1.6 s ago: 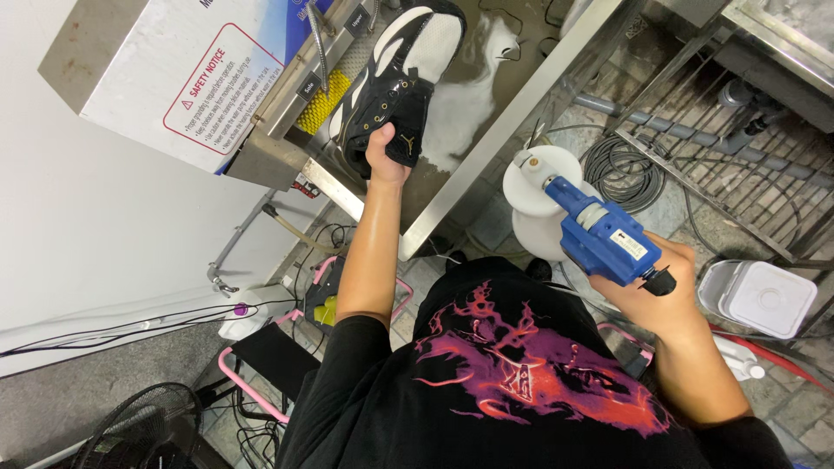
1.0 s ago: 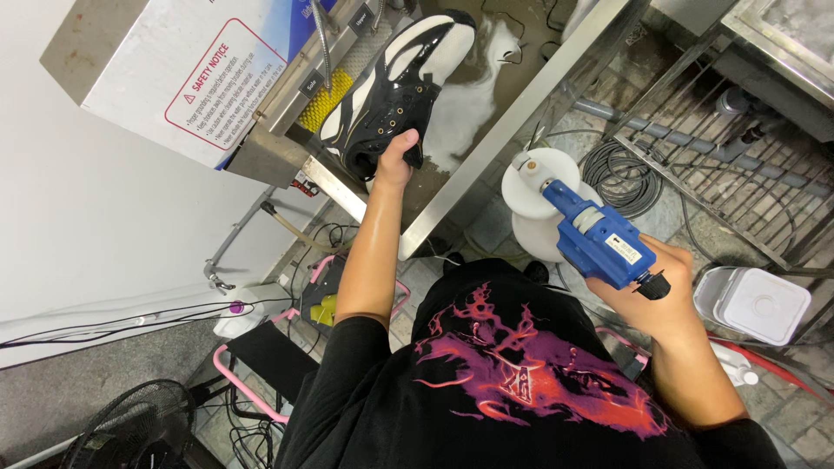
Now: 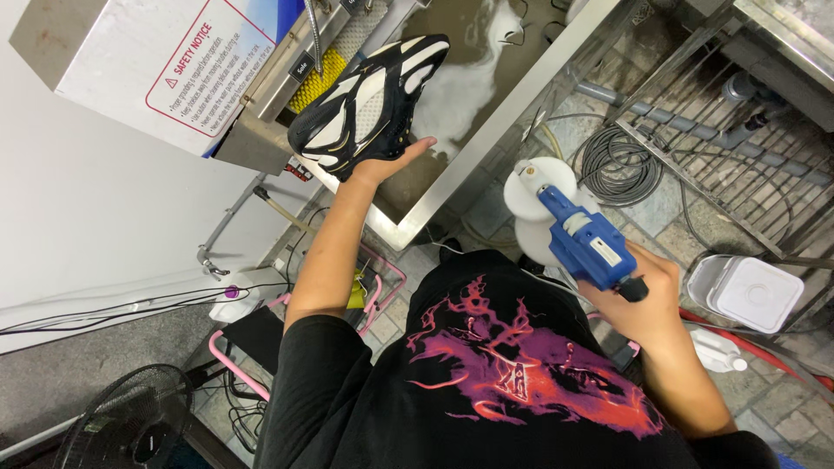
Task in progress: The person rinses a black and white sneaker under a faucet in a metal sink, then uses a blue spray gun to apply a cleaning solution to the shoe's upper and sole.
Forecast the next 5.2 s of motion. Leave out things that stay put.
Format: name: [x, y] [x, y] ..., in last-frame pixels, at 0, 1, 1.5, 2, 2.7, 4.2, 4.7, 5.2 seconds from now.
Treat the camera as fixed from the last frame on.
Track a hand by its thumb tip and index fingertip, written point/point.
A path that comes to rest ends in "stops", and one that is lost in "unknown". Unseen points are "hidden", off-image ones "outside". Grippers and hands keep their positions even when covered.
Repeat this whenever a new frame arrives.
black and white sneaker: [369, 104] [367, 95] [365, 92] [366, 92] [367, 90] [364, 88] stops
blue spray gun with white bottle: [575, 227] [588, 226] [591, 223] [595, 224] [593, 224] [595, 224] [599, 220] [607, 216]
right hand: [583, 280]/[593, 246] [591, 279]/[598, 248] [589, 277]/[599, 248] [595, 276]/[601, 250] [597, 275]/[603, 251] [600, 279]/[604, 251] [601, 275]/[608, 250] [599, 269]/[609, 248]

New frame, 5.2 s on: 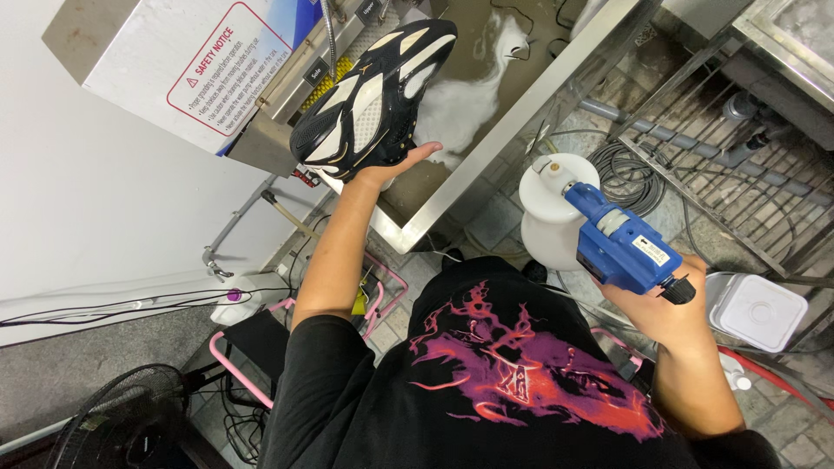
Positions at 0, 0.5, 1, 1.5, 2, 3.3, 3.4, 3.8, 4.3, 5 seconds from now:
blue spray gun with white bottle: [607, 227] [594, 239] [594, 238] [599, 213] [586, 230] [601, 221] [599, 227] [595, 231] [608, 224] [620, 227]
right hand: [600, 279]/[609, 258] [597, 294]/[602, 266] [597, 294]/[604, 260] [596, 266]/[609, 240] [590, 279]/[601, 252] [603, 275]/[607, 247] [599, 277]/[607, 250] [605, 282]/[609, 258] [603, 274]/[611, 247] [613, 280]/[621, 256]

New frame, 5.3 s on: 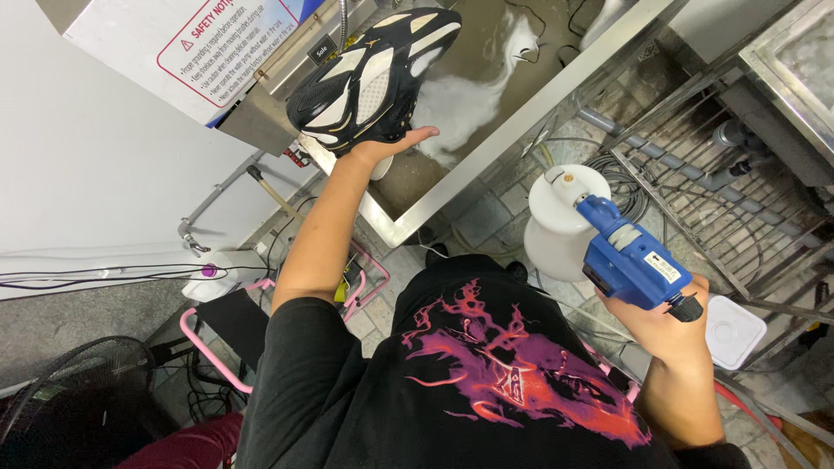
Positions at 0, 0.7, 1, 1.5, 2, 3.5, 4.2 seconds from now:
black and white sneaker: [370, 79] [372, 80] [373, 81] [373, 80] [374, 79] [374, 83] [404, 137]
blue spray gun with white bottle: [618, 240] [618, 242] [617, 235] [610, 238] [609, 239] [602, 234] [581, 233]
left hand: [434, 133]/[413, 90] [438, 135]/[413, 88] [436, 135]/[413, 88] [437, 134]/[412, 86] [438, 134]/[417, 89] [436, 136]/[413, 90] [416, 136]/[412, 141]
right hand: [602, 290]/[613, 264] [603, 292]/[614, 265] [599, 286]/[613, 260] [597, 287]/[611, 265] [596, 289]/[608, 266] [596, 286]/[606, 263] [579, 286]/[594, 267]

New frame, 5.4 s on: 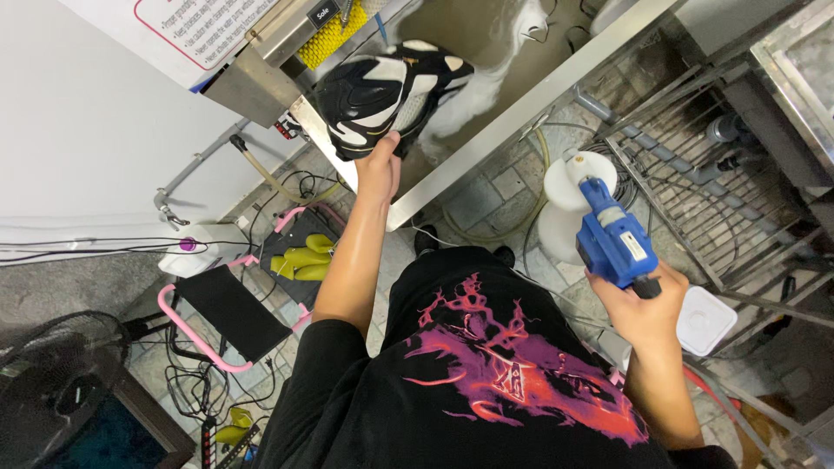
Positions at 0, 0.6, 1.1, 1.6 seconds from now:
black and white sneaker: [388, 98] [390, 30] stops
blue spray gun with white bottle: [606, 223] [585, 287] [584, 268] [583, 259]
left hand: [394, 135]/[383, 108] [393, 93]/[379, 45] [383, 84]/[375, 38] [377, 86]/[365, 33]
right hand: [595, 275]/[608, 257] [575, 325]/[587, 295] [575, 318]/[585, 288] [574, 303]/[587, 268]

